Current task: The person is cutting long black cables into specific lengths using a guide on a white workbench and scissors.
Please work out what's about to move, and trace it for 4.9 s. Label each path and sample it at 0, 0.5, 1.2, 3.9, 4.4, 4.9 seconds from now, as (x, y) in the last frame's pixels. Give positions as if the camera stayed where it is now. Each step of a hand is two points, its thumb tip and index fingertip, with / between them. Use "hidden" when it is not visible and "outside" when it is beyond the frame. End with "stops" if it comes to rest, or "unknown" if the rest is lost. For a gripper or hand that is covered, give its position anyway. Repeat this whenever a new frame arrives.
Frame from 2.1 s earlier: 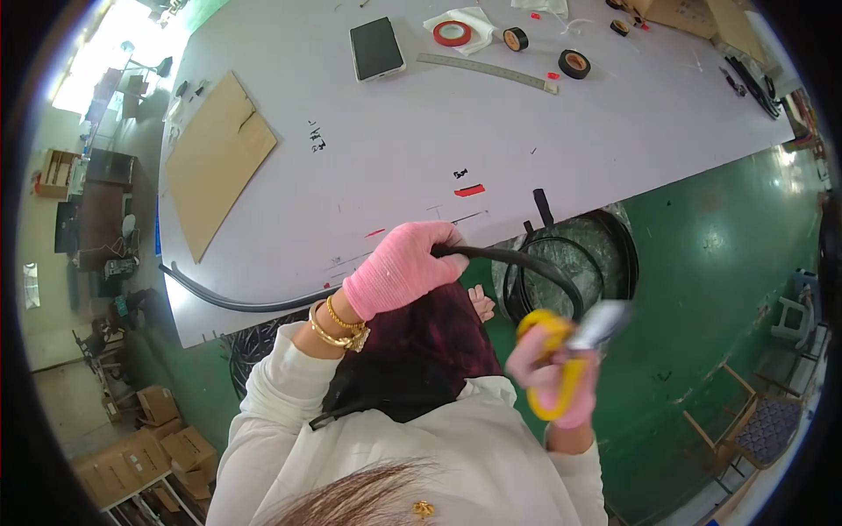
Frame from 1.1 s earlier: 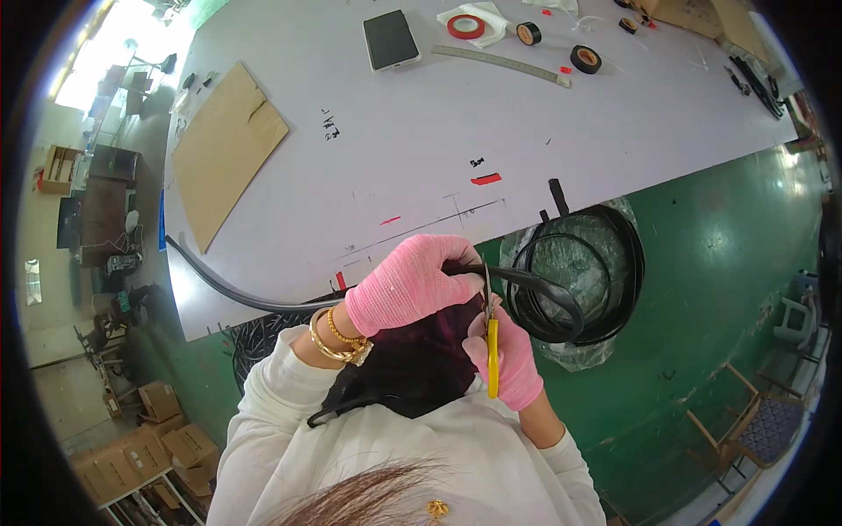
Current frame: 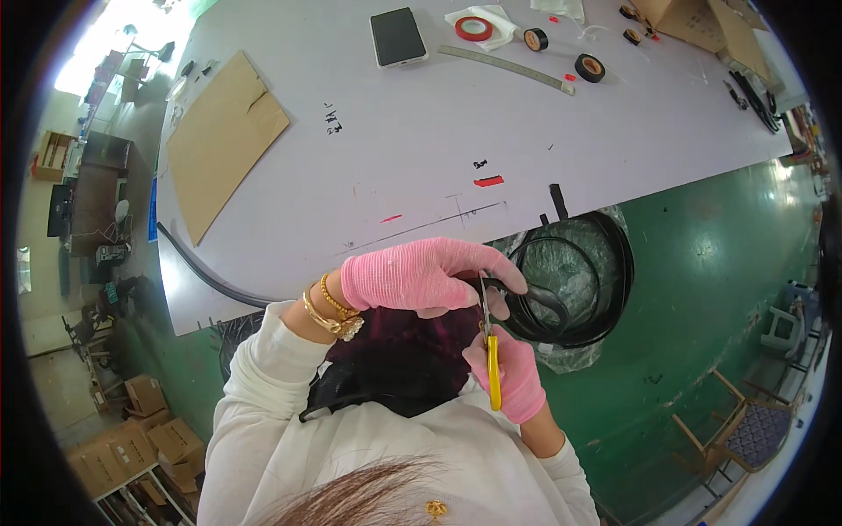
yellow-handled scissors: (491, 342) (529, 385) (530, 338) hidden (258, 322) (270, 251)
long black cable: (507, 287) (511, 299) (452, 315) (178, 238) (195, 342) (234, 281)
black cable piece: (217, 283) (230, 296) (183, 334) hidden hidden hidden
left hand: (462, 301)/(511, 288) (461, 295)/(486, 287) (365, 358)/(391, 289) (120, 260)/(139, 260) (126, 340)/(145, 346) (200, 279)/(204, 289)
right hand: (474, 349)/(475, 350) (479, 387)/(509, 378) (486, 325)/(506, 329) unknown

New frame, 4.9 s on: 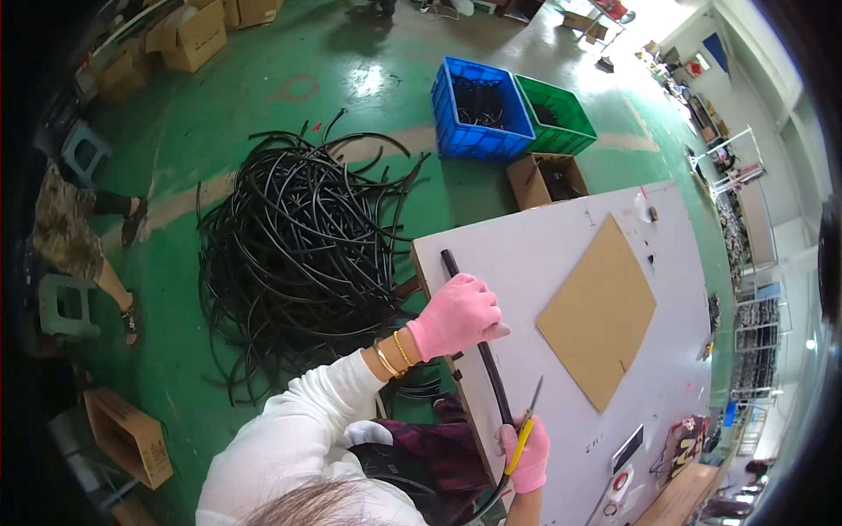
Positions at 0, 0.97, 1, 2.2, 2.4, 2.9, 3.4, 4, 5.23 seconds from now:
yellow-handled scissors: (525, 429) (526, 422) (526, 422) (514, 413) (506, 409) (496, 460) outside outside outside
long black cable: (495, 376) (491, 366) (490, 366) (485, 363) (479, 360) (468, 391) (487, 476) (482, 470) (518, 497)
left hand: (502, 328)/(486, 323) (497, 295)/(475, 296) (497, 295)/(475, 296) (489, 292)/(470, 287) (484, 292)/(463, 287) (453, 247)/(474, 217) (443, 217)/(463, 196) (444, 212)/(463, 191) outside
right hand: (505, 430)/(511, 426) (508, 420)/(512, 415) (508, 420)/(512, 415) (504, 414)/(510, 409) (495, 409)/(504, 405) (497, 460)/(492, 459) outside outside outside

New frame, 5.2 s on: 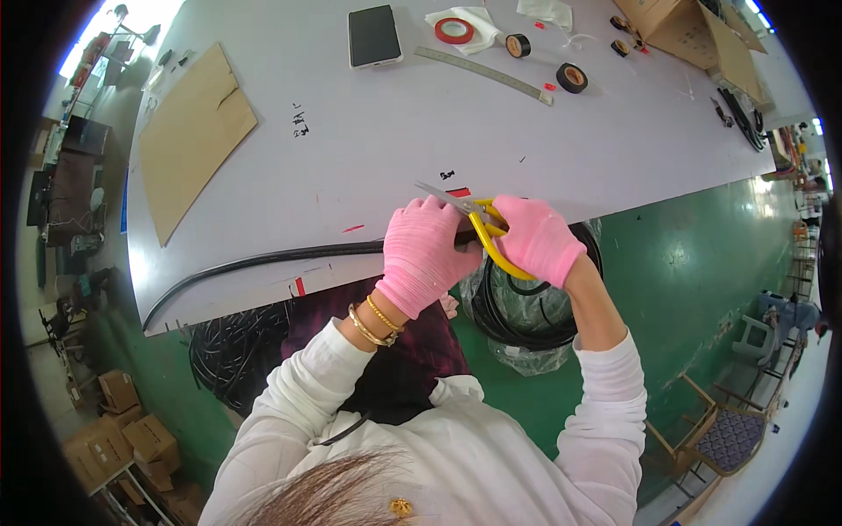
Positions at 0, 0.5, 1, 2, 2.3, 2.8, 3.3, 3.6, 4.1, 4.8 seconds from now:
yellow-handled scissors: (479, 221) (492, 367) (444, 367) (444, 371) (442, 365) (445, 375) (450, 377) (450, 378) (449, 383) (490, 408)
long black cable: (355, 247) (430, 283) (421, 310) (425, 312) (430, 312) (425, 316) (427, 320) (425, 322) (469, 317) (465, 334)
left hand: (470, 242)/(459, 225) (436, 299)/(435, 290) (429, 324)/(428, 313) (431, 325)/(428, 311) (436, 326)/(429, 309) (431, 329)/(427, 310) (422, 335)/(425, 313) (424, 335)/(421, 296) (424, 338)/(474, 270) (404, 352)/(466, 338)
right hand: (486, 230)/(502, 222) (463, 375)/(473, 367) (411, 381)/(428, 365) (423, 373)/(429, 374) (414, 367)/(436, 370) (416, 377)/(428, 376) (427, 364)/(426, 374) (426, 367)/(426, 381) (424, 385)/(428, 387) (449, 394)/(469, 388)

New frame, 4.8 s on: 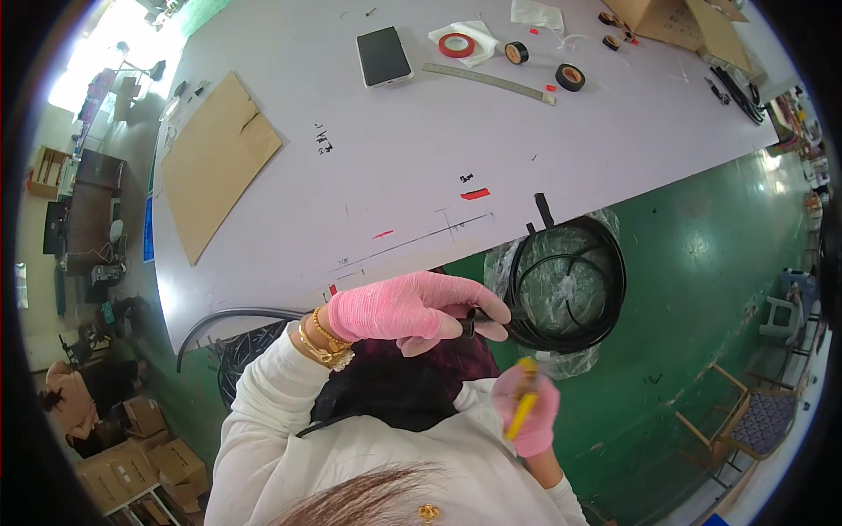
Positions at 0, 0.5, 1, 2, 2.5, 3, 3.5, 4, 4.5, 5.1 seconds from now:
yellow-handled scissors: (524, 398) (490, 348) (413, 349) (425, 173) (417, 159) (442, 169) (513, 239) (528, 214) (517, 214) (517, 214)
long black cable: (493, 318) (420, 330) (226, 351) (274, 283) (273, 274) (279, 278) (283, 311) (347, 286) (359, 292) (357, 291)
left hand: (437, 339)/(495, 324) (267, 389)/(276, 350) (134, 359)/(144, 361) (194, 299)/(201, 312) (191, 297)/(199, 312) (194, 300)/(187, 300) (190, 312)/(172, 302) (184, 313)/(170, 301) unknown
right hand: (483, 388)/(501, 381) (447, 354)/(467, 347) (391, 350)/(389, 337) (442, 223)/(439, 200) (436, 206)/(439, 192) (444, 211)/(452, 190) (492, 267)/(498, 254) (519, 229)/(534, 218) stops

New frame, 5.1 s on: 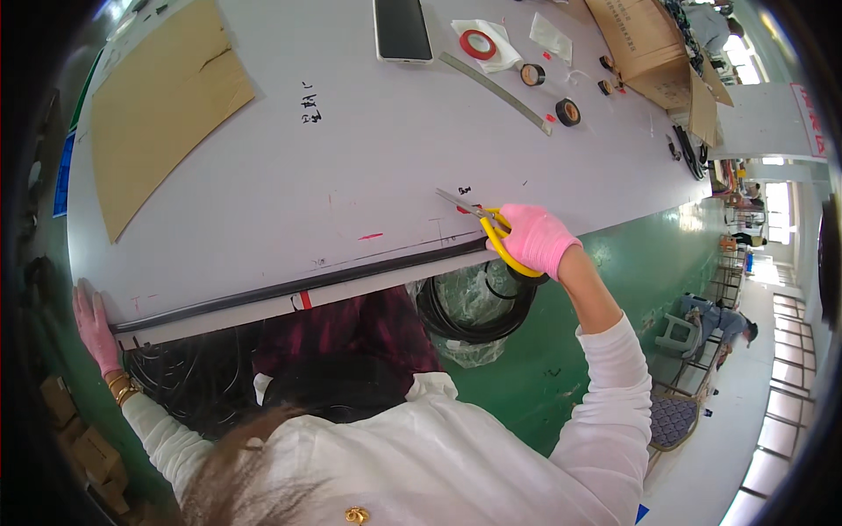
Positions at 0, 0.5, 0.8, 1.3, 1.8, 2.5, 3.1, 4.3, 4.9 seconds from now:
yellow-handled scissors: (489, 227) (473, 221) (471, 223) (470, 222) (481, 229) (453, 372) (449, 367) (477, 353) (431, 354)
long black cable: (309, 284) (327, 265) (340, 263) (345, 261) (342, 265) (453, 306) (455, 314) (510, 338) (406, 341)
black cable piece: hidden hidden hidden hidden hidden hidden hidden (202, 300) (145, 404)
right hand: (488, 239)/(508, 229) (484, 231)/(496, 225) (479, 232)/(492, 227) (477, 230)/(491, 227) (489, 233)/(503, 231) (433, 387)/(436, 366) (427, 373)/(428, 366) (452, 368)/(463, 350) (396, 296)/(388, 289)

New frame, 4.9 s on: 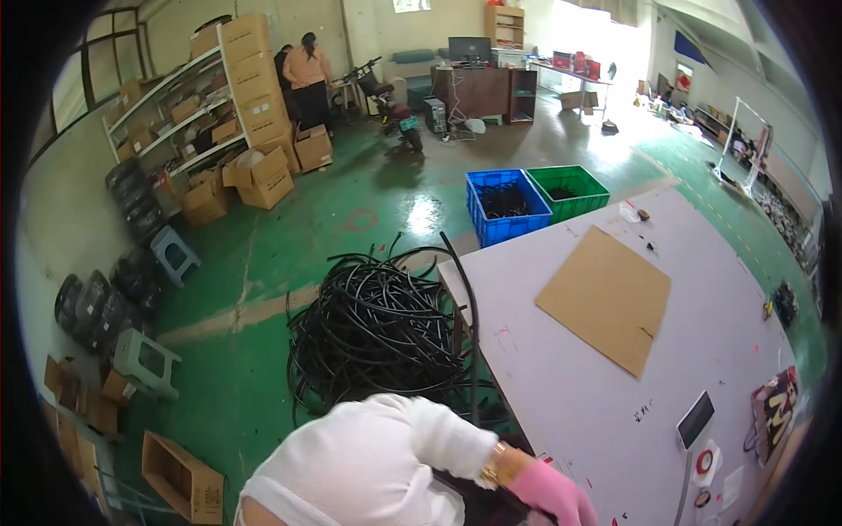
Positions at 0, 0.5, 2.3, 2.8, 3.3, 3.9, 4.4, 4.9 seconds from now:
yellow-handled scissors: outside (531, 505) hidden hidden outside (535, 406) (535, 385) (537, 380)
long black cable: (555, 524) (554, 462) (712, 399) (707, 396) (530, 396) (494, 332) (503, 347) (504, 346)
left hand: outside (536, 462)/(557, 454) unknown
right hand: (539, 515)/(537, 510) (542, 487)/(545, 481) unknown

